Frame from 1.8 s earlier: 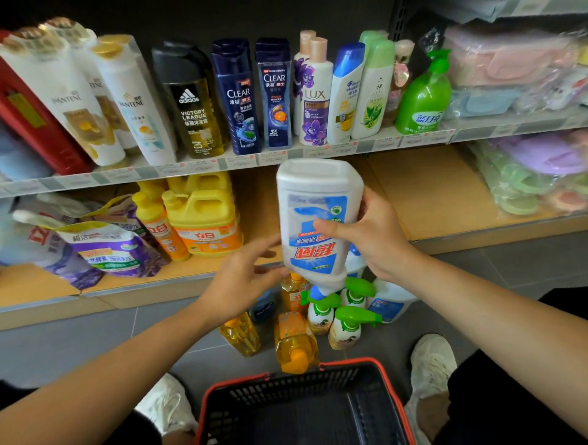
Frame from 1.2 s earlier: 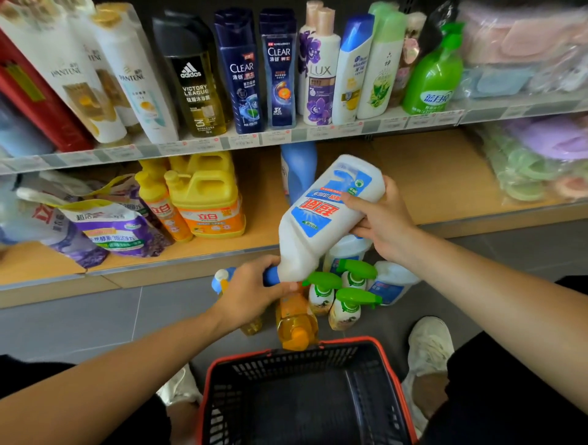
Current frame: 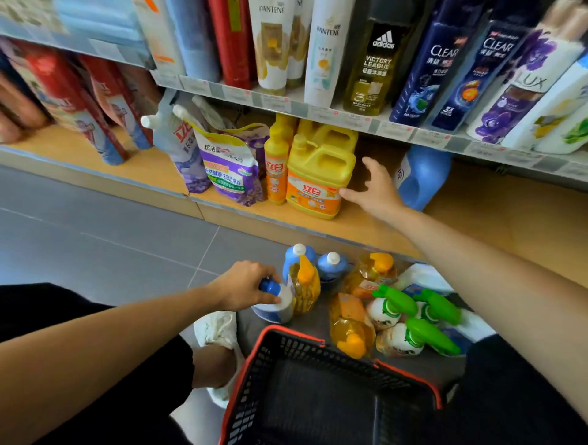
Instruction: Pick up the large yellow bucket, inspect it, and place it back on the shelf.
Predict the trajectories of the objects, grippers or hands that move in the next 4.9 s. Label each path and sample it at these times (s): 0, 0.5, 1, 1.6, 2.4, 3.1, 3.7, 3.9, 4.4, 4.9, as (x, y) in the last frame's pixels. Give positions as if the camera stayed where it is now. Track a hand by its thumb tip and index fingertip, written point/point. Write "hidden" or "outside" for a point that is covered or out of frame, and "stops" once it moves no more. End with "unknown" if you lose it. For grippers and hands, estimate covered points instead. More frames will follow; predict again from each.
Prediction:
white cleaner bottle with blue cap: (274, 301) (290, 313) stops
large yellow detergent jug: (318, 181) (312, 187) (355, 209) (398, 256) (397, 252) (417, 250) (423, 233) (424, 234) (432, 201) (421, 191)
left hand: (280, 297)/(276, 282) (298, 310)/(300, 298) (305, 205)/(297, 177) (388, 200)/(399, 183) (397, 199)/(406, 194) (429, 190)/(429, 193) (442, 139)/(444, 155) (430, 145)/(441, 146) (383, 241)/(382, 197) (373, 184)/(374, 189)
right hand: (339, 193)/(363, 160) (319, 176)/(323, 170) (356, 180)/(362, 176) (434, 212)/(427, 204) (415, 217)/(424, 213) (439, 207)/(444, 200) (507, 175)/(487, 168) (510, 176)/(489, 168) (558, 151)/(540, 152) (527, 170)/(508, 164)

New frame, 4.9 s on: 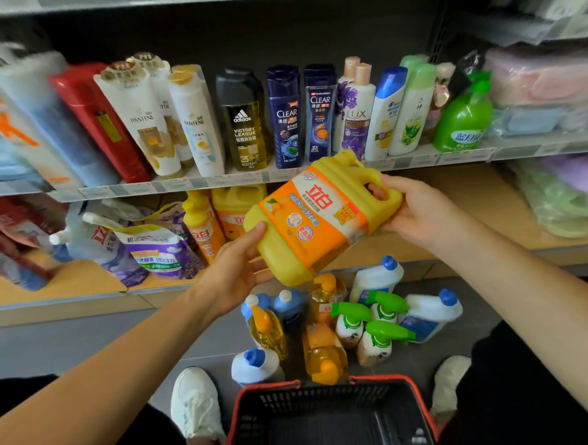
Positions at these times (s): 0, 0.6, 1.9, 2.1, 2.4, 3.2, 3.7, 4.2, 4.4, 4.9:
large yellow detergent jug: (317, 216) (304, 214) (298, 287) (308, 288) (312, 284) (305, 272) (307, 271) (303, 257) (295, 255) (234, 248)
left hand: (268, 227)/(276, 229) (266, 233)/(256, 203) (307, 284)/(303, 242) (312, 279)/(324, 264) (301, 279)/(313, 249) (267, 239)/(278, 223) (271, 262)/(271, 227) (270, 290)/(278, 301) (259, 279)/(265, 299) (227, 232)/(221, 233)
right hand: (376, 177)/(366, 176) (374, 200)/(361, 195) (300, 310)/(302, 251) (299, 306)/(303, 249) (299, 299)/(306, 247) (304, 287)/(316, 235) (307, 266)/(319, 236) (313, 238)/(323, 224) (312, 231)/(319, 222) (278, 260)/(278, 250)

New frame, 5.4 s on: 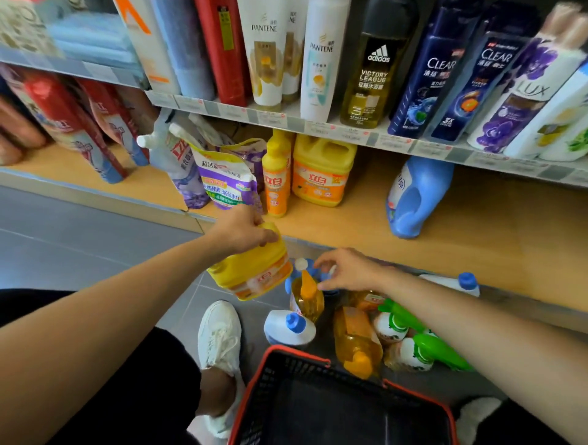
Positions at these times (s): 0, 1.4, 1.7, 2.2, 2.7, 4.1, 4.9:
large yellow detergent jug: (253, 266) (272, 281) stops
orange pump soap bottle: (307, 296) (373, 210) (371, 207) (378, 209) (409, 156) stops
orange pump soap bottle: (356, 341) (356, 341) (364, 347) (360, 342) (349, 342) (367, 226) (372, 201)
orange pump soap bottle: (366, 300) (366, 300) (366, 300) (366, 300) (382, 290) (425, 254) (416, 217)
left hand: (278, 234)/(264, 243) (331, 294)/(327, 288) (360, 354)/(359, 338) (352, 378)/(362, 356) (360, 342)/(367, 322) (363, 246)/(350, 192) (359, 219)/(353, 189)
right hand: (317, 288)/(315, 267) (384, 180)/(386, 164) (372, 189)/(373, 180) (374, 196)/(396, 168) (382, 285)/(378, 266) (421, 231)/(425, 214) (417, 196)/(421, 188)

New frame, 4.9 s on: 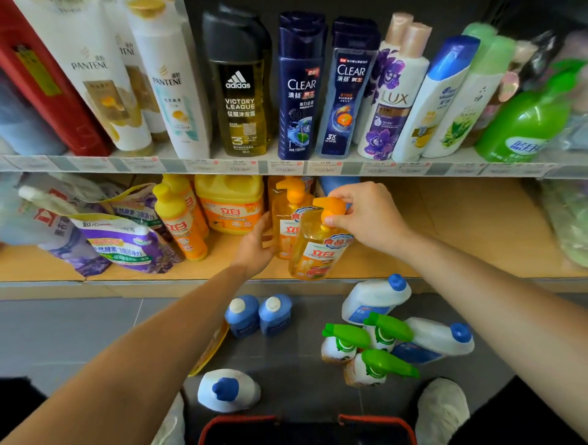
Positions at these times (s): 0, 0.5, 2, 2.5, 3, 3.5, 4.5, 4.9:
orange pump soap bottle: (292, 223) (297, 190) stops
orange pump soap bottle: (322, 244) (294, 248) (297, 232) stops
small blue bottle with white cap: (243, 315) (243, 315) (247, 315) (252, 317) (338, 269) (354, 242) (357, 250) (357, 250)
small blue bottle with white cap: (275, 313) (275, 313) (276, 314) (286, 319) (370, 257) (377, 245) stops
spray bottle with green trigger: (383, 332) (383, 332) (383, 332) (383, 332) (383, 332) (383, 332) (385, 335) (461, 290)
spray bottle with green trigger: (339, 345) (339, 345) (339, 345) (339, 345) (339, 345) (339, 345) (342, 348) (340, 328)
left hand: (282, 245)/(270, 214) (303, 272)/(280, 242) (247, 319)/(242, 295) (253, 313)/(250, 293) (331, 259)/(332, 239) (333, 222)/(342, 209) (347, 347)/(351, 326) (359, 320)/(361, 298)
right hand: (323, 217)/(325, 208) (302, 227)/(313, 210) (281, 311)/(277, 292) (288, 314)/(292, 304) (371, 237)/(378, 230) (380, 229)/(379, 219) (394, 338)/(393, 327) (481, 263)/(488, 257)

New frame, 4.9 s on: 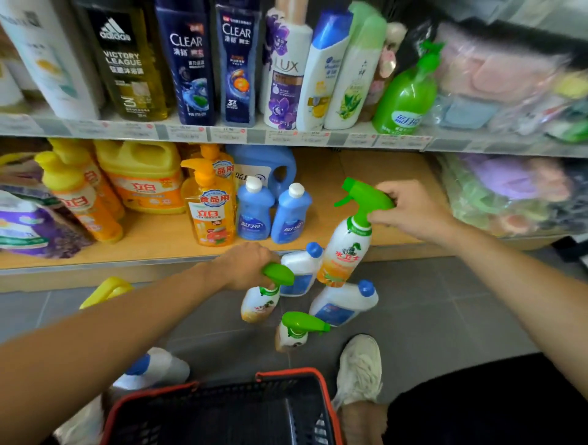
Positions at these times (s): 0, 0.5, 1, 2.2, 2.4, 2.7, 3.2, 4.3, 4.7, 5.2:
small blue bottle with white cap: (290, 214) (290, 214) (290, 214) (290, 214) (290, 214) (290, 214) (297, 204) (316, 205) stops
spray bottle with green trigger: (347, 243) (354, 211) (340, 211) hidden hidden (323, 162) (323, 162) (323, 162) (323, 162) hidden
spray bottle with green trigger: (262, 296) (299, 226) (279, 219) (323, 188) (339, 191) (339, 203) (322, 181) (327, 174) stops
spray bottle with green trigger: (293, 333) (293, 333) (293, 333) (293, 333) (293, 333) (293, 333) (293, 333) (294, 334) (291, 327) (306, 277)
white cleaner bottle with blue cap: (342, 305) (342, 305) (342, 305) (342, 305) (342, 305) (342, 305) (342, 305) (343, 300) (371, 260) (377, 204)
left hand: (274, 285)/(278, 266) (301, 204)/(302, 186) (284, 198)/(284, 179) (323, 150)/(317, 132) (343, 167)/(338, 137) (294, 206)/(301, 176) (294, 200)/(299, 177) (309, 336)/(314, 316) (308, 320)/(308, 309) (318, 244)/(319, 240)
right hand: (369, 221)/(374, 215) (359, 199)/(357, 181) (330, 229)/(346, 207) (312, 218)/(310, 182) (329, 221)/(333, 188) (327, 223)/(338, 202) (310, 204)/(322, 182) (362, 302)/(361, 286) (385, 240)/(408, 234) (388, 165)/(404, 177)

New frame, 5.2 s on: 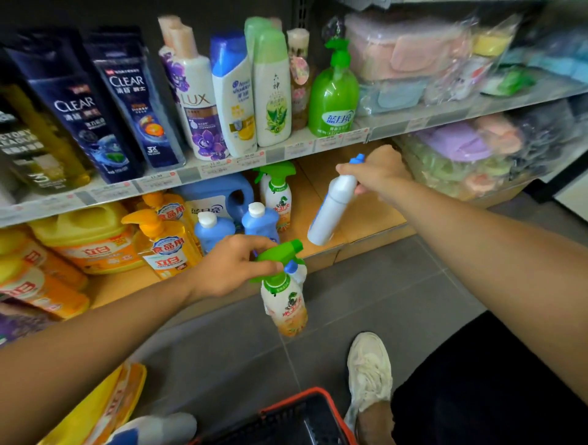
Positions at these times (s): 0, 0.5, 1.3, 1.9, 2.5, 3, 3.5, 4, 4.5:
small blue bottle with white cap: (261, 225) (261, 225) (261, 225) (250, 229) (251, 227) (261, 226) (275, 219) (269, 224) (261, 231)
spray bottle with green trigger: (284, 298) (278, 248) (297, 221) (294, 225) (290, 218) stops
white cleaner bottle with blue cap: (332, 207) (322, 203) (314, 187) (314, 187) (314, 187) (323, 199) (311, 178) stops
white cleaner bottle with blue cap: (296, 273) (296, 273) (296, 273) (296, 273) (296, 273) (296, 273) (296, 273) (296, 273) (284, 287)
left hand: (281, 267)/(281, 261) (255, 199)/(256, 201) (272, 201)/(273, 207) (259, 225)/(261, 205) (253, 232)/(261, 206) (258, 217)/(260, 206) (260, 217)/(259, 208) (258, 217)/(259, 208) (256, 226)/(260, 209)
right hand: (334, 165)/(354, 172) (318, 210)/(321, 205) (293, 238)/(298, 206) (290, 230)/(301, 206) (300, 196)/(293, 171) (321, 221)/(349, 194) (308, 195)/(323, 180) (322, 233)/(320, 227) (292, 280)/(289, 267)

